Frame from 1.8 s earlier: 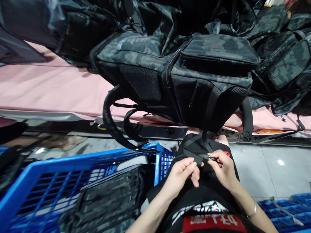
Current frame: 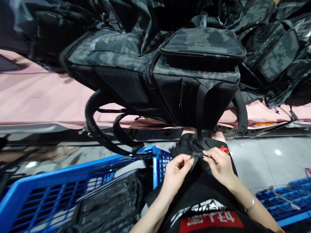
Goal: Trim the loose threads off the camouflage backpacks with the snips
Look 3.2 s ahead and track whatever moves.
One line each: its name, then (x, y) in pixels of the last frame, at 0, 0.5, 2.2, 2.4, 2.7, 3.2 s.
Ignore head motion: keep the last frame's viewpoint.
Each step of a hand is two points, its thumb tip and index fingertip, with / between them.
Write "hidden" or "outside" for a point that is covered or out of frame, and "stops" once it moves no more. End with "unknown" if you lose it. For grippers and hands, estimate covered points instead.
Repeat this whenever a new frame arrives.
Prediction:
camouflage backpack: (160, 74) (158, 77) (144, 92) (149, 93) (155, 85) (167, 92)
red-handled snips: (215, 154) (221, 155) (233, 136) (231, 115) (225, 61) (239, 76)
left hand: (193, 160)/(192, 164) (186, 146)/(188, 143) (53, 26)/(77, 35) (137, 43)/(147, 46) (185, 56)/(190, 32) (169, 144)/(174, 131)
right hand: (207, 157)/(203, 155) (213, 156)/(210, 152) (228, 127)/(222, 131) unknown

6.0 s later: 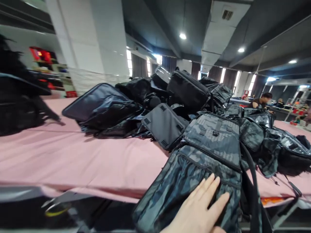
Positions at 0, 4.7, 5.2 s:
camouflage backpack: (202, 172) (241, 190) (242, 189)

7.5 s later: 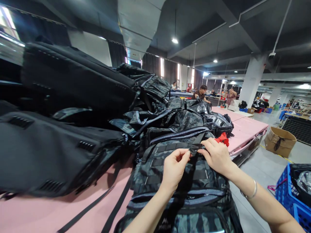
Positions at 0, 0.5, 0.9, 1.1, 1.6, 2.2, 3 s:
red-handled snips: (213, 144) (210, 143) (213, 143) (213, 144) (211, 143) (223, 151) (219, 151)
left hand: (191, 153)/(190, 154) (194, 153)/(193, 155) (193, 152)/(192, 154) (194, 153)/(194, 154) (196, 153)/(195, 155) (194, 153)/(191, 153) (201, 158)/(199, 160)
right hand: (199, 149)/(201, 147) (198, 149)/(200, 149) (205, 147)/(203, 148) (203, 149)/(203, 150) (201, 150)/(202, 150) (213, 149)/(212, 146) (212, 153)/(210, 151)

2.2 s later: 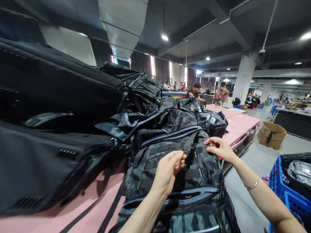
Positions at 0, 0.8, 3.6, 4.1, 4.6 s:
camouflage backpack: (175, 197) (176, 196) (187, 197) (196, 189) (197, 186)
red-handled snips: (216, 149) (212, 150) (182, 143) (177, 159) (176, 165)
left hand: (186, 154)/(184, 154) (194, 158)/(191, 160) unknown
right hand: (206, 148)/(205, 145) (205, 152)/(204, 150) (172, 137)/(173, 137) (172, 149)/(173, 149) (170, 154)/(172, 156)

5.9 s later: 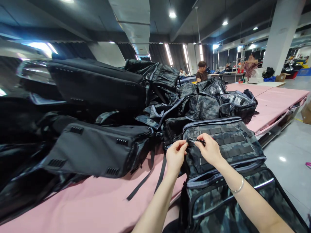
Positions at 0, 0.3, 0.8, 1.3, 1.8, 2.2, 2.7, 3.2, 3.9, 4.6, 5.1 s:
red-handled snips: (203, 143) (205, 140) (206, 139) (205, 139) (203, 146) (201, 147) (206, 142) (207, 141) (199, 138) (200, 142) (203, 140)
right hand: (197, 142)/(197, 141) (197, 142)/(197, 143) (198, 142)/(198, 140) (198, 143)/(198, 141) (197, 139)/(198, 134) (194, 141)/(195, 145) (200, 142)/(200, 139) (200, 141)/(200, 139) (191, 140)/(193, 143) (196, 141)/(195, 140) (195, 143)/(194, 143)

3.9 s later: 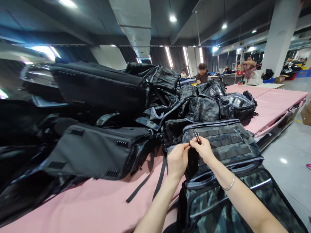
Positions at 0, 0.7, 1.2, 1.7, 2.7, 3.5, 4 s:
camouflage backpack: (226, 175) (225, 176) (226, 176) (227, 175) (218, 177) stops
red-handled snips: (198, 140) (199, 143) (202, 142) (209, 138) (199, 137) (192, 132) (196, 132)
left hand: (188, 148)/(190, 146) (184, 144)/(183, 143) (186, 145)/(186, 144) (192, 149)/(192, 153) (179, 144)/(181, 143) (177, 145)/(179, 146) (170, 145)/(172, 148)
right hand: (190, 141)/(193, 145) (195, 143)/(195, 141) (194, 145)/(193, 145) (204, 136)/(204, 134) (190, 141)/(189, 138) (183, 144)/(184, 141) (186, 140)/(186, 138)

